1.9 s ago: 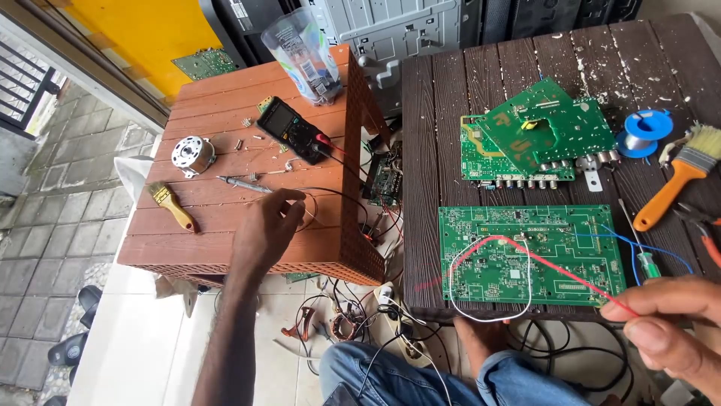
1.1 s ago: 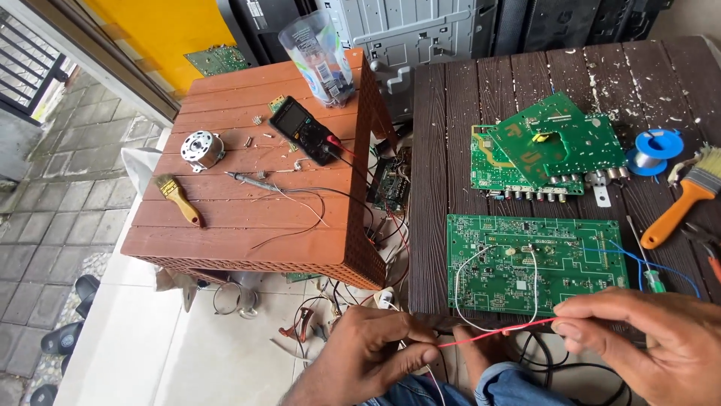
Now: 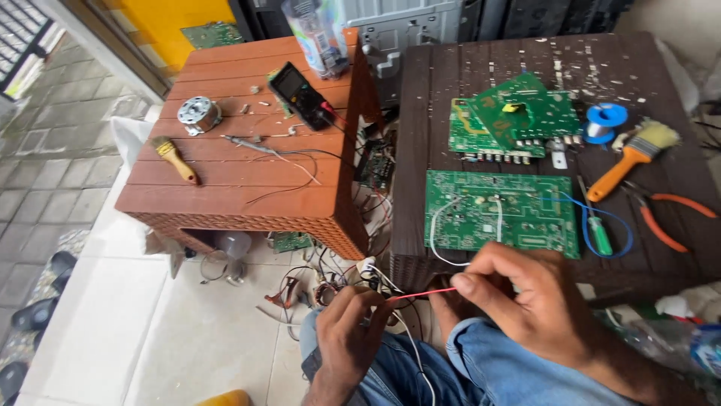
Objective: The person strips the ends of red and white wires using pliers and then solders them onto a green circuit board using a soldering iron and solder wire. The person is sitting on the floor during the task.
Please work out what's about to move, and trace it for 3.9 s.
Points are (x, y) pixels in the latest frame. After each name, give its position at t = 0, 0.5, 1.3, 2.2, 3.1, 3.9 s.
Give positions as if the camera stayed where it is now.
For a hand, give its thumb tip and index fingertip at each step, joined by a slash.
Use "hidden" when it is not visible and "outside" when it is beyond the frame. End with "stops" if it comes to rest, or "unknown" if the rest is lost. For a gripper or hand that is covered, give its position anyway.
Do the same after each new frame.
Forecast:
red wire: (419, 294) outside (486, 402) hidden (529, 339) (540, 376)
orange-handled cutting pliers: (653, 209) (653, 209) (653, 209) (715, 186) (567, 310) (571, 298)
left hand: (395, 299)/(381, 305) (457, 365)/(470, 349) (497, 317)/(494, 316) (478, 332)/(478, 333) (526, 345)/(536, 344) (535, 339)/(539, 324)
right hand: (459, 279)/(473, 297) (458, 347)/(504, 354) (636, 205)/(682, 166) outside/(660, 158) (529, 320)/(543, 329) (532, 310)/(550, 319)

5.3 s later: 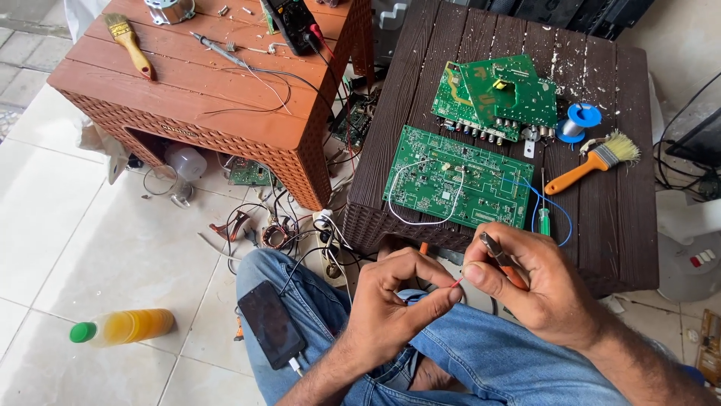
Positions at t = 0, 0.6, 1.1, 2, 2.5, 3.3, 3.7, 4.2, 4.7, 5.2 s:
red wire: (456, 284) (458, 279) (433, 252) (445, 262) (450, 267) (449, 267) hidden hidden hidden hidden
orange-handled cutting pliers: (504, 261) (502, 258) (500, 265) (485, 270) (490, 274) (484, 273) (485, 276) (481, 280) (473, 273) (495, 306)
left hand: (460, 293)/(451, 289) (457, 288)/(458, 285) (431, 259)/(430, 260) (444, 265)/(442, 270) (449, 269)/(445, 274) (447, 267)/(444, 274) (451, 271)/(445, 274) (450, 272)/(441, 285) (438, 272)/(434, 283) (393, 257)/(391, 265)
right hand: (466, 267)/(475, 277) (468, 264)/(477, 275) (473, 267)/(453, 238) (463, 270)/(459, 252) (457, 275)/(465, 264) (453, 278)/(461, 266) (449, 280)/(465, 274) (467, 271)/(485, 281) (463, 262)/(476, 276) (475, 321)/(448, 257)

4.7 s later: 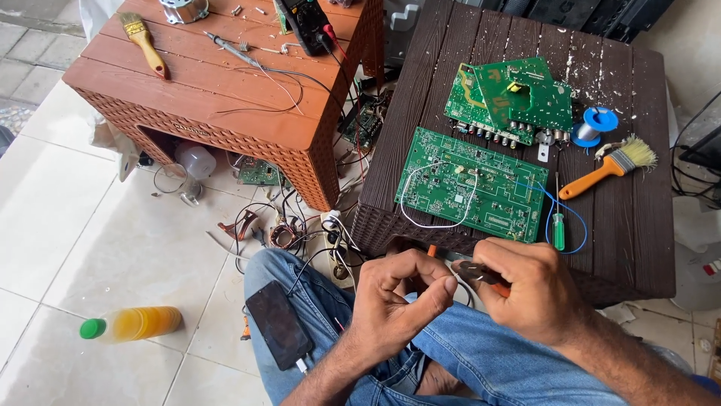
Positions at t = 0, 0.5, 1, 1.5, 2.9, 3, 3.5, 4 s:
red wire: hidden hidden (380, 317) hidden (332, 320) (351, 336) (462, 314) (372, 277)
orange-handled cutting pliers: (488, 280) (509, 313) (643, 224) (614, 223) stops
left hand: (454, 279)/(449, 290) (408, 263)/(405, 270) (408, 258)/(409, 266) (437, 272)/(433, 281) (484, 300)/(472, 307) (481, 301)/(469, 308) (446, 330)/(457, 347) (372, 279)/(380, 277)
right hand: (477, 268)/(490, 282) (488, 328)/(461, 262) (612, 221)/(646, 226) (592, 222)/(627, 200) (486, 294)/(494, 304) (486, 294)/(492, 304) (498, 275)/(504, 288) (484, 299)/(487, 306)

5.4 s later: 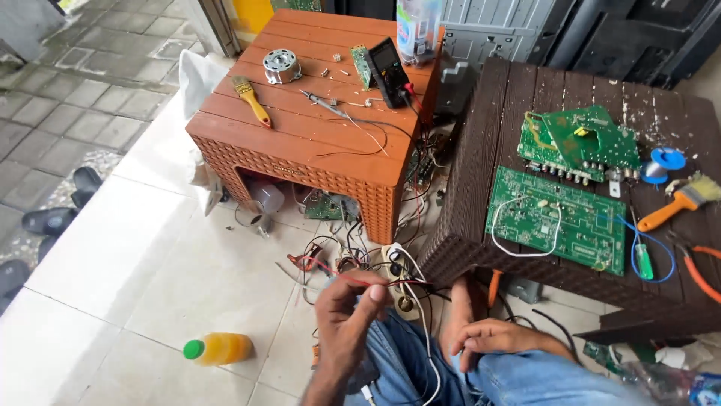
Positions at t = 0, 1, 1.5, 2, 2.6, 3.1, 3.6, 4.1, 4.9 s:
red wire: (363, 284) hidden hidden hidden (445, 214) (543, 107) (558, 82) (532, 115) (526, 126)
thin white wire: hidden hidden hidden hidden hidden outside (702, 164) (676, 182) (715, 227)
left hand: (377, 290)/(384, 286) (358, 104)/(362, 110) (362, 126)/(368, 120) (346, 109)/(349, 106) (479, 236)/(475, 238) (601, 149)/(608, 152) (604, 112)/(608, 115) (596, 140)/(609, 138) (574, 173)/(573, 175)
right hand: (467, 346)/(452, 356) (460, 289)/(455, 291) (443, 304)/(452, 284) unknown

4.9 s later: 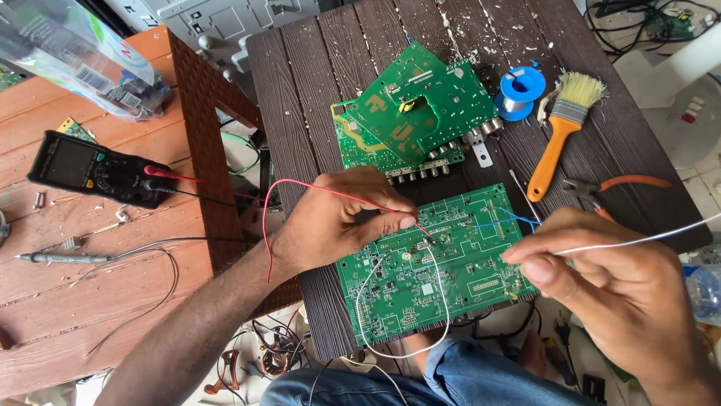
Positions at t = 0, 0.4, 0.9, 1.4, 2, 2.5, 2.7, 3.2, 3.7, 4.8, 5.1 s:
red wire: (313, 186) (307, 198) (304, 203) (296, 204) (304, 203) (305, 233) (305, 260) (299, 218) (300, 216) stops
thin white wire: (625, 242) (642, 356) (582, 333) (532, 313) (523, 333) (562, 363) (615, 328) (597, 306) (485, 242) (551, 221) (531, 226)
left hand: (412, 225)/(415, 218) (404, 232)/(408, 224) (403, 239)/(408, 230) (400, 236)/(407, 228) (401, 243)/(410, 237) (398, 262)/(416, 253) (387, 268)/(423, 258) (403, 232)/(404, 224) (403, 233)/(405, 224) (400, 234)/(403, 231) (398, 234)/(401, 235)
right hand: (527, 268)/(508, 260) (514, 368)/(497, 355) outside (464, 269)/(468, 238) (452, 260)/(451, 259) (472, 254)/(482, 275) (479, 256)/(488, 280) (509, 250)/(507, 214) (519, 244)/(512, 222) (482, 268)/(473, 264) (475, 269)/(464, 262)

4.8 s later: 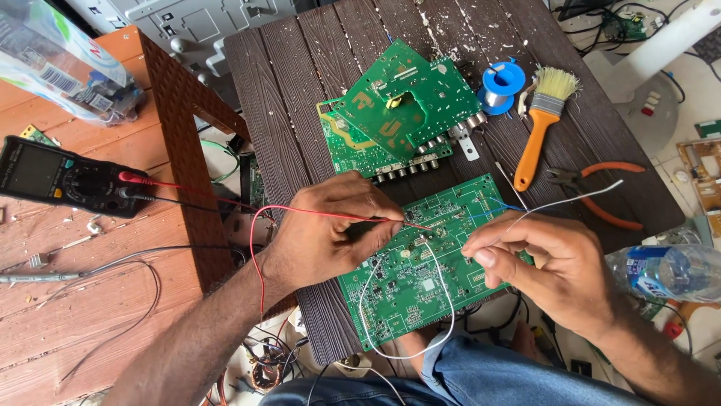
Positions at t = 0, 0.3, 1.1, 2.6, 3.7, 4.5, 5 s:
red wire: (299, 210) (297, 210) (296, 214) (299, 216) (283, 206) (287, 183) (298, 184)
thin white wire: (546, 205) (527, 212) (511, 211) hidden hidden hidden hidden
orange-handled soldering iron: hidden hidden hidden hidden hidden (647, 290) (600, 199)
left hand: (401, 226)/(403, 223) (399, 227)/(401, 228) (400, 228)/(401, 228) (401, 228)/(403, 232) (386, 228)/(391, 224) (395, 217)/(398, 219) (392, 212)/(396, 217)
right hand: (482, 257)/(472, 253) (475, 258)/(463, 252) (468, 254)/(456, 252) outside/(496, 388) (455, 309)/(448, 304) (659, 300)/(644, 278) (682, 201)/(634, 179)

